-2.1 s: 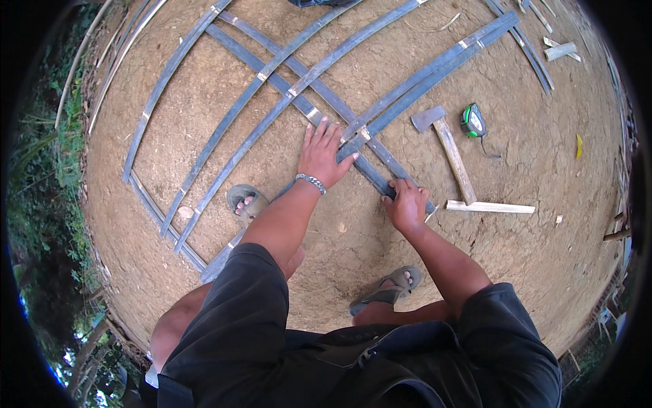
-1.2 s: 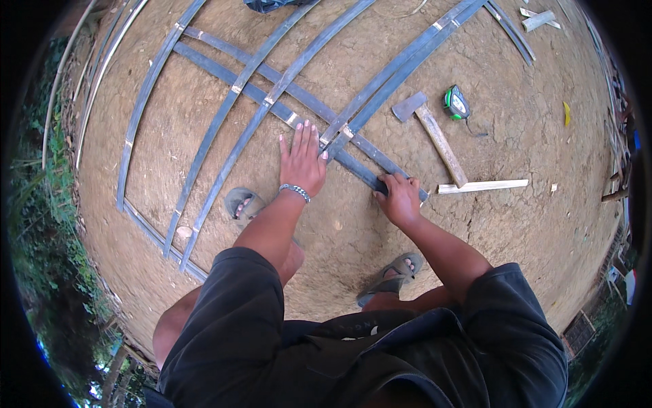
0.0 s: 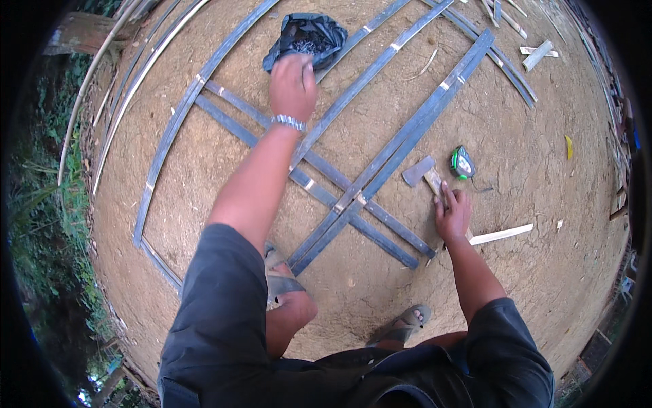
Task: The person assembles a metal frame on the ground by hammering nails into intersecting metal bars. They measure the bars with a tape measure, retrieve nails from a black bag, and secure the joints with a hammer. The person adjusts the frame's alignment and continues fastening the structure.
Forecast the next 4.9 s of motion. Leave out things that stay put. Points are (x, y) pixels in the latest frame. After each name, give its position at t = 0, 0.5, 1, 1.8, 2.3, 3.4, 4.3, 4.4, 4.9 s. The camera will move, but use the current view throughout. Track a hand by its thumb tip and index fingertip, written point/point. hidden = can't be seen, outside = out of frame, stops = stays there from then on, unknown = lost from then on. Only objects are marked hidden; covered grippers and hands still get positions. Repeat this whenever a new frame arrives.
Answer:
small metal nail: hidden hidden hidden hidden hidden (305, 222) (341, 204) stops
left hand: (310, 67)/(310, 58) (307, 48)/(303, 48) (302, 34)/(296, 30) (303, 54)/(299, 55) (307, 41)/(306, 46) (312, 221)/(304, 218) (342, 206)/(339, 205) stops

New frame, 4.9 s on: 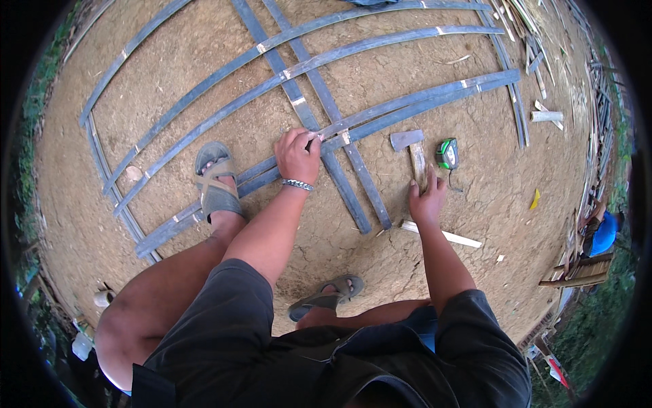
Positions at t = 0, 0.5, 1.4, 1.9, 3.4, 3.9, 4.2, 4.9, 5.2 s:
hatchet with wooden handle: (418, 160) (402, 164) (344, 160) (348, 159) (353, 186) (358, 156) (358, 157) (359, 142) (347, 144)
left hand: (318, 138)/(315, 137) (318, 139)/(315, 136) (320, 141)/(317, 140) (320, 140)/(317, 141) (298, 137)/(281, 115) unknown
right hand: (416, 183)/(431, 164) (400, 195)/(409, 175) (359, 197)/(364, 171) (357, 197)/(362, 172) (391, 200)/(384, 185) (398, 137)/(388, 133) (395, 129)/(385, 126) (371, 185)/(376, 166) (358, 185)/(363, 167)

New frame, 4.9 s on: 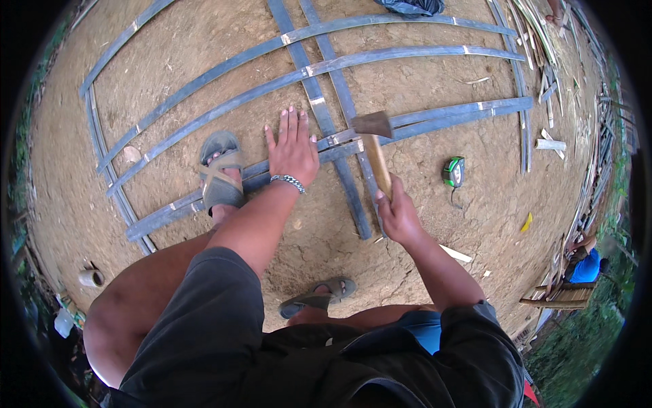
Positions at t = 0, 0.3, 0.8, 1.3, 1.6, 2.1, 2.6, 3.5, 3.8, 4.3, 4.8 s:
hatchet with wooden handle: (376, 153) (360, 152) (357, 159) (361, 163) (359, 163) (353, 164) (362, 166) (350, 162) (338, 167) (344, 172) (372, 190)
left hand: (311, 137)/(302, 113) (310, 136)/(301, 112) (310, 138)/(302, 113) (334, 140)/(329, 135) (331, 142)/(328, 140) (328, 141)/(328, 141) (330, 142)/(329, 140) (306, 132)/(289, 107) stops
right hand: (378, 195)/(384, 175) (365, 192)/(371, 174) (361, 199)/(361, 184) (363, 203)/(366, 187) (365, 201)/(374, 179) (366, 201)/(371, 176) (366, 201)/(375, 177) (352, 197)/(361, 175) (347, 199)/(354, 178) (355, 205)/(358, 188) (357, 201)/(364, 184)

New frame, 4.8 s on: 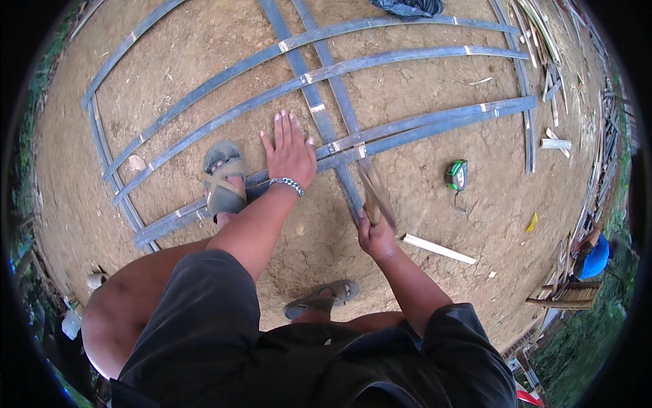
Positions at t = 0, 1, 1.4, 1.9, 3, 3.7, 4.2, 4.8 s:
hatchet with wooden handle: (374, 194) (392, 184) (395, 183) (397, 184) (361, 187) stops
small metal nail: hidden hidden hidden (293, 139) (337, 156) stops
left hand: (307, 138)/(290, 113) (294, 135)/(287, 125) (290, 129)/(284, 123) (296, 140)/(292, 137) (337, 157)/(335, 154) (336, 159)/(334, 156) stops
right hand: (359, 205)/(366, 189) (388, 222)/(396, 210) (388, 224)/(398, 210) (386, 221)/(392, 213) (364, 224)/(373, 206) (365, 218)/(373, 196) stops

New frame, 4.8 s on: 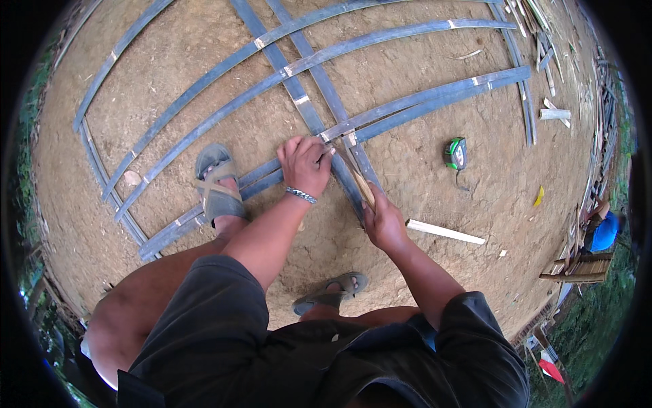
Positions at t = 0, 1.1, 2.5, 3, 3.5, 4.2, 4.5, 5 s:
hatchet with wooden handle: (354, 172) (364, 177) (369, 197) (354, 175) (405, 138) (420, 106) (412, 113) (407, 119)
right hand: (365, 206)/(370, 182) (367, 209)/(372, 182) (364, 210)/(368, 183) (365, 207)/(367, 181) (394, 173)/(408, 153) (410, 125)/(434, 119) (406, 130)/(426, 123) (400, 136)/(422, 127)

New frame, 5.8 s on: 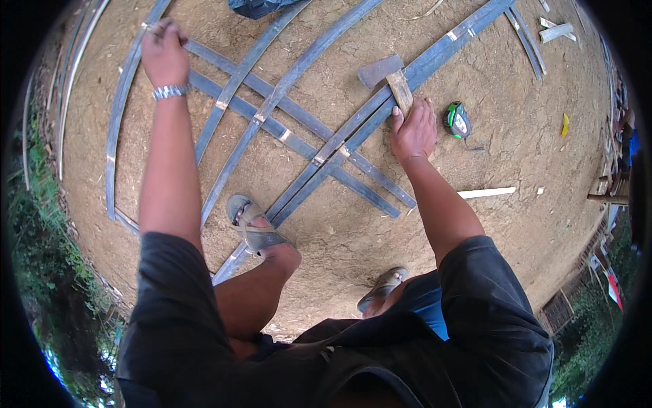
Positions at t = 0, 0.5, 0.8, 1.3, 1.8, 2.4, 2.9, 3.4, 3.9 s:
hatchet with wooden handle: (396, 87) (385, 72) (386, 73) (395, 93) (397, 176) (382, 191) (367, 189) (347, 172) (345, 171)
left hand: (174, 26)/(174, 22) (295, 144)/(285, 132) (300, 145)/(291, 134) (310, 163)/(304, 156) (315, 155)/(308, 150) (313, 153)/(307, 149) (317, 156)/(312, 153) (321, 160)/(316, 157) (322, 156)/(317, 156)
right hand: (395, 109)/(414, 96) (388, 97)/(407, 82) (389, 102)/(406, 84) (404, 131)/(412, 109) (406, 210)/(404, 191) (397, 224)/(391, 211) (383, 217)/(381, 193) (374, 196)/(368, 174) (372, 197)/(366, 174)

